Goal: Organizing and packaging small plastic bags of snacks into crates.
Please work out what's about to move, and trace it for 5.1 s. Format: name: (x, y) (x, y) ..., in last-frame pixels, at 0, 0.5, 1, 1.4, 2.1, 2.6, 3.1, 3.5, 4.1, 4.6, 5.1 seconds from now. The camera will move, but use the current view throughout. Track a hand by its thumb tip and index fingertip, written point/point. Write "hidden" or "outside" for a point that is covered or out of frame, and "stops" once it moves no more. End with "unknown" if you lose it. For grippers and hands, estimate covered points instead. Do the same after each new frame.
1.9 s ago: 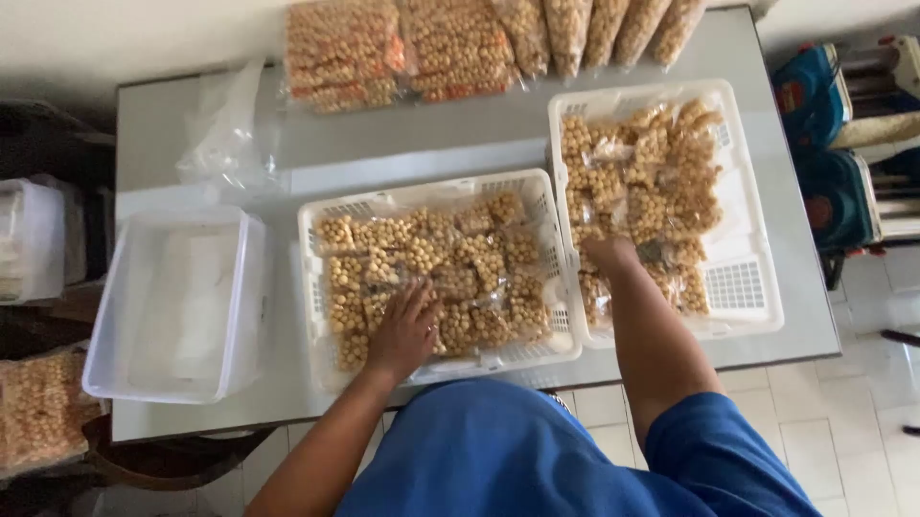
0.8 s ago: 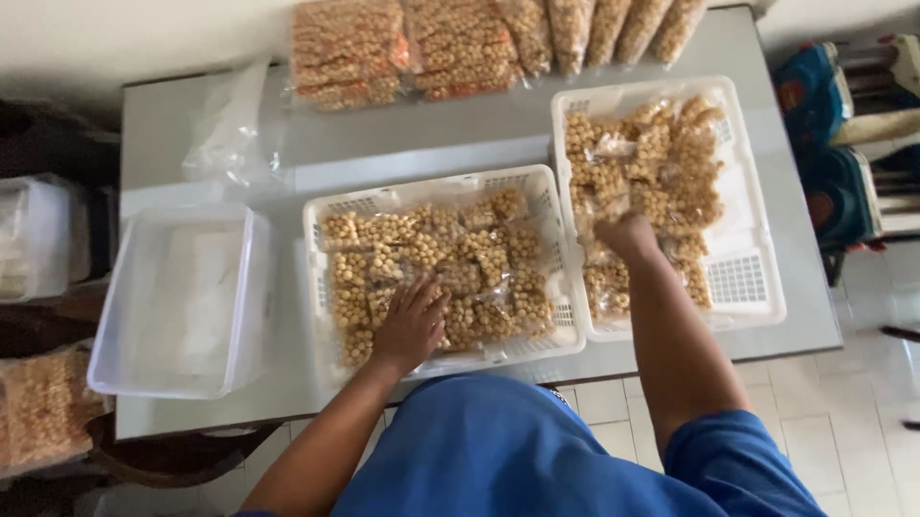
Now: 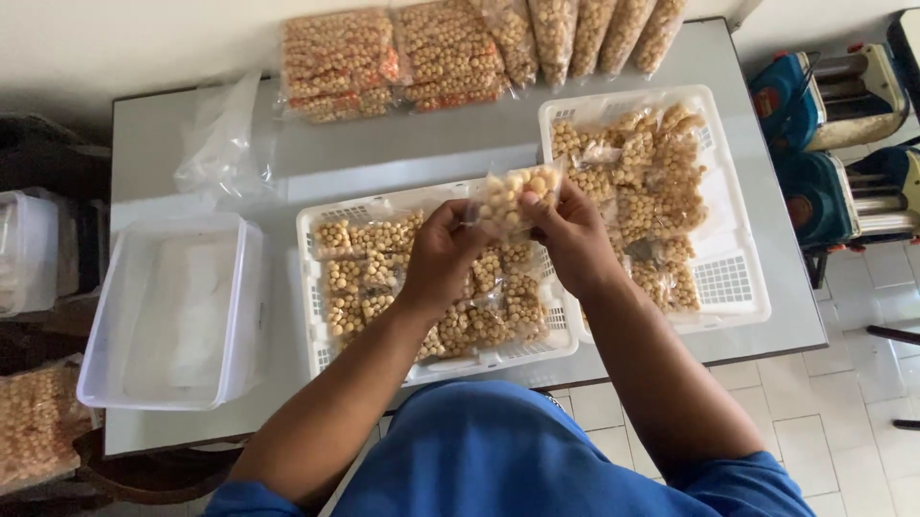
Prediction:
small clear bag of round snacks: (520, 195) (477, 235) (487, 231) (486, 234) (548, 195) (564, 189) (577, 188) (513, 223) (470, 250) stops
small clear bag of round snacks: (496, 211) (451, 250) (426, 282) (421, 299) (423, 307) (412, 309) (392, 304) (386, 304) (401, 309) (487, 279) (472, 278)
left hand: (496, 224)/(489, 210) (428, 233)/(436, 238) (405, 272)/(414, 276) (401, 287)/(403, 296) (404, 292)/(406, 300) (395, 289)/(399, 296) (376, 287)/(378, 294) (394, 300)/(385, 292) (383, 296)/(380, 297) (480, 302)/(466, 264) (455, 319)/(454, 289)
right hand: (522, 190)/(521, 192) (479, 227)/(485, 242) (493, 226)/(502, 259) (509, 244)/(513, 267) (551, 223)/(570, 181) (572, 210)/(588, 167) (571, 196)/(596, 154) (531, 222)/(530, 196) (453, 293)/(451, 265) (479, 295)/(488, 291) (482, 293)/(498, 276)

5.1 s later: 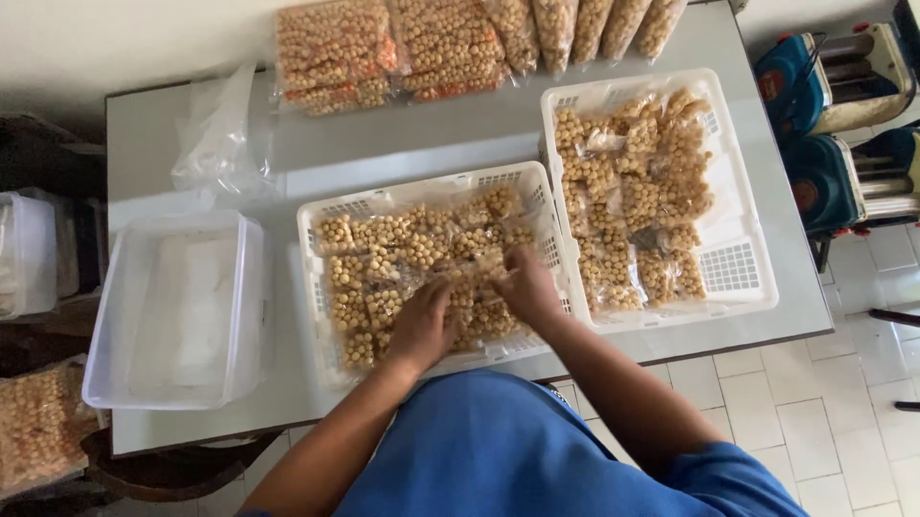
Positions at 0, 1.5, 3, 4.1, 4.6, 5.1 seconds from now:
small clear bag of round snacks: hidden hidden (645, 290) (558, 242) (484, 277) (560, 259)
small clear bag of round snacks: hidden hidden hidden (540, 256) (464, 279) (468, 282)
left hand: (461, 314)/(459, 284) (468, 337)/(479, 312) (471, 339)/(481, 311) (485, 260)/(494, 253) (462, 276)/(470, 277) (469, 287)/(467, 282)
right hand: (487, 287)/(503, 270) (631, 285)/(643, 264) (630, 305)/(640, 292) (556, 271)/(559, 259) (470, 308)/(479, 290) (542, 264)/(541, 271)

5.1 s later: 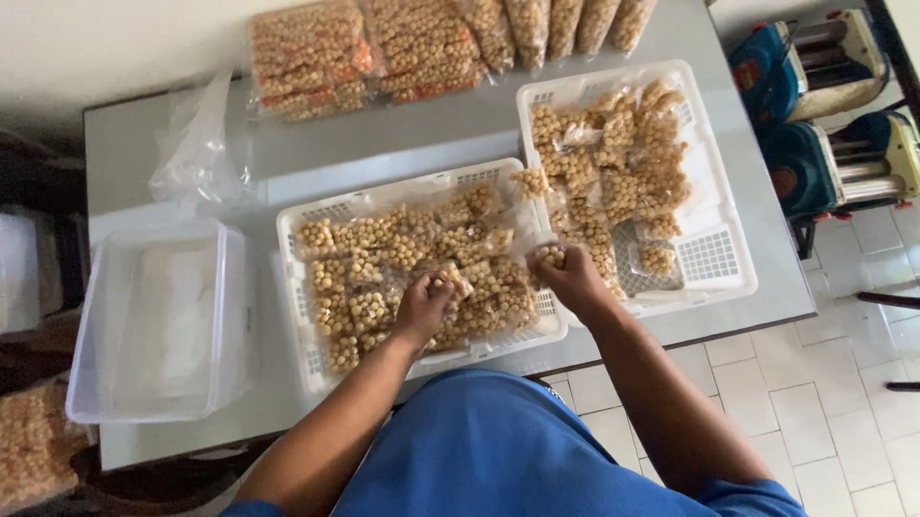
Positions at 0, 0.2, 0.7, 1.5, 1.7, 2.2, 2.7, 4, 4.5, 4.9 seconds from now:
small clear bag of round snacks: (529, 182) (529, 182) (529, 182) (529, 182) (529, 182) (522, 180) (477, 221) (498, 238) stops
small clear bag of round snacks: (540, 254) (533, 275) (524, 262) (504, 283) (513, 279) (512, 282) (512, 282) hidden hidden hidden
small clear bag of round snacks: (451, 281) (470, 276) (449, 290) (428, 294) (428, 294) (405, 303) (395, 308) (475, 320) (475, 324) (476, 327)
left hand: (452, 286)/(450, 282) (468, 283)/(463, 270) (447, 296)/(444, 288) (424, 303)/(420, 294) (422, 302)/(418, 291) (400, 306)/(397, 297) (388, 307)/(385, 299) (465, 330)/(464, 330) (463, 331)/(464, 340) (463, 335)/(459, 352)
right hand: (523, 259)/(522, 267) (528, 269)/(533, 268) (528, 268)/(534, 272) (515, 302)/(507, 294) (511, 309)/(518, 309) (523, 211)/(512, 172) (476, 233)/(473, 218) (523, 294)/(510, 271) (598, 286)/(614, 269) (583, 265)/(604, 256)

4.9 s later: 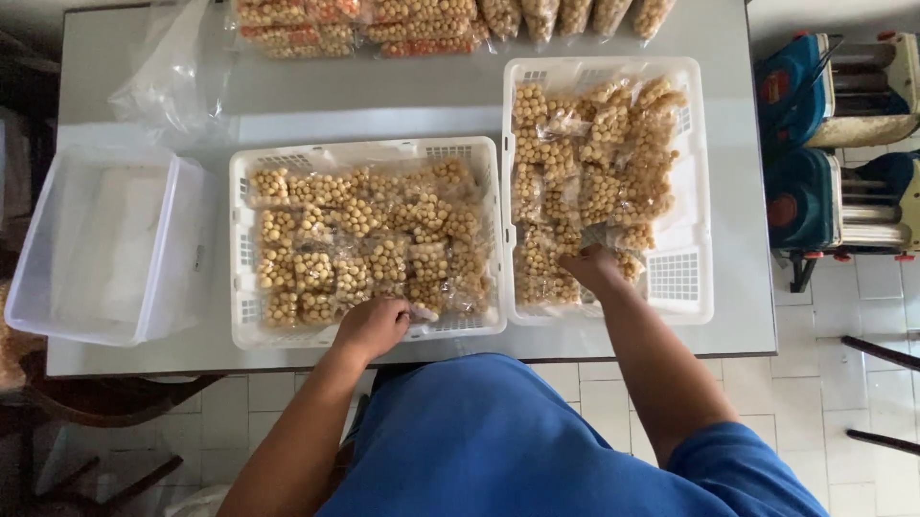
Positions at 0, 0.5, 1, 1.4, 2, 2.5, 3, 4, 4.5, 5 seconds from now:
small clear bag of round snacks: hidden hidden hidden (544, 267) (561, 228) (370, 263) (275, 296) (274, 307) stops
small clear bag of round snacks: hidden hidden hidden hidden (579, 228) (406, 276) (387, 271) (404, 273) (359, 294) (348, 300)
small clear bag of round snacks: hidden hidden hidden hidden (597, 224) (432, 268) (424, 262) (441, 266) (395, 282) (436, 259)
left hand: (406, 313)/(399, 329) (407, 310)/(407, 310) (407, 311)/(406, 311) (407, 312)/(409, 309) (411, 300)/(416, 286) (369, 284)/(373, 264) (266, 301)/(280, 286) (387, 307)/(396, 301) (352, 292)/(357, 280) (341, 307)/(351, 298)
right hand: (551, 262)/(578, 256) (564, 245)/(581, 249) (534, 254)/(551, 246) (527, 258)/(543, 244) (591, 224)/(586, 222) (434, 277)/(428, 278) (421, 269)/(416, 269) (438, 272)/(432, 267) (383, 285)/(378, 287) (438, 261)/(429, 264)

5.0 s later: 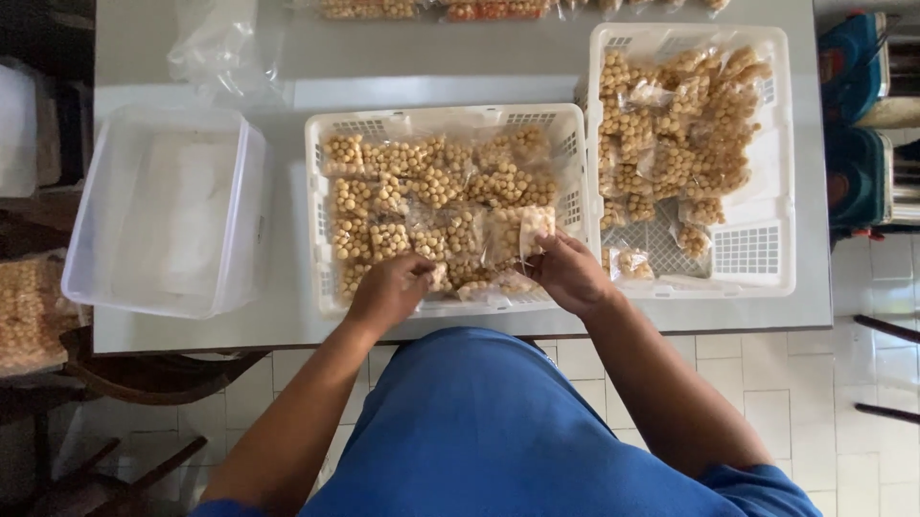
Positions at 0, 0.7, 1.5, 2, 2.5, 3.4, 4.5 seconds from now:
small clear bag of round snacks: (532, 231) (498, 251) (543, 249) (543, 239) (543, 239) hidden hidden
small clear bag of round snacks: (503, 238) (470, 253) (455, 264) (494, 264) (504, 232) (503, 234) hidden
small clear bag of round snacks: (631, 263) (631, 263) (631, 263) (621, 264) (612, 265) (601, 264) (588, 221)
left hand: (428, 280)/(436, 271) (483, 270)/(474, 249) (458, 271)/(451, 254) (489, 265)/(496, 248) (508, 266)/(518, 262) (481, 279)/(487, 268) (496, 239)/(505, 225)
right hand: (538, 233)/(529, 236) (500, 268)/(503, 252) (555, 274)/(549, 272) (588, 254)/(581, 236) (627, 266)/(621, 249) (595, 277)/(595, 255) (590, 237)/(573, 215)

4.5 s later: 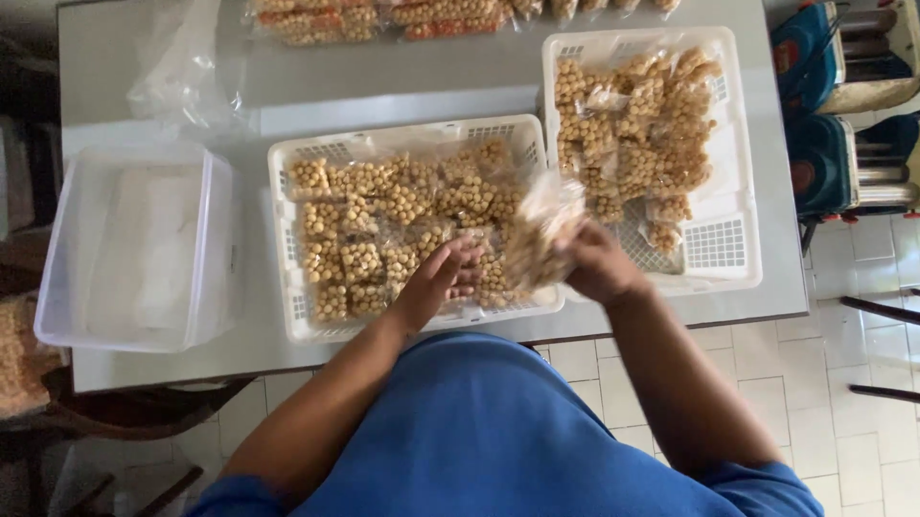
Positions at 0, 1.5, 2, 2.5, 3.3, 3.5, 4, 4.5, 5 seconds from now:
small clear bag of round snacks: (546, 230) (423, 269) (400, 274) (339, 278) (325, 306) stops
small clear bag of round snacks: (538, 244) (434, 271) (443, 269) (472, 248) (411, 258) (395, 265) (399, 266) (411, 275) (404, 273)
small clear bag of round snacks: (543, 237) (446, 279) (455, 273) (479, 258) (458, 290) (474, 259) (479, 248) (573, 137) (490, 230)
left hand: (459, 253)/(471, 238) (415, 283)/(417, 275) (386, 270)/(392, 265) (355, 291)/(339, 280) (398, 271)/(400, 269) (381, 270)/(384, 274) (387, 273)/(387, 283) (397, 278)/(397, 285) (391, 280)/(391, 288)
right hand: (551, 245)/(534, 224) (427, 299)/(432, 278) (445, 284)/(449, 274) (469, 260)/(481, 266) (447, 278)/(443, 277) (473, 265)/(473, 265) (483, 259)/(498, 259) (608, 146)/(581, 159) (500, 222)/(493, 203)

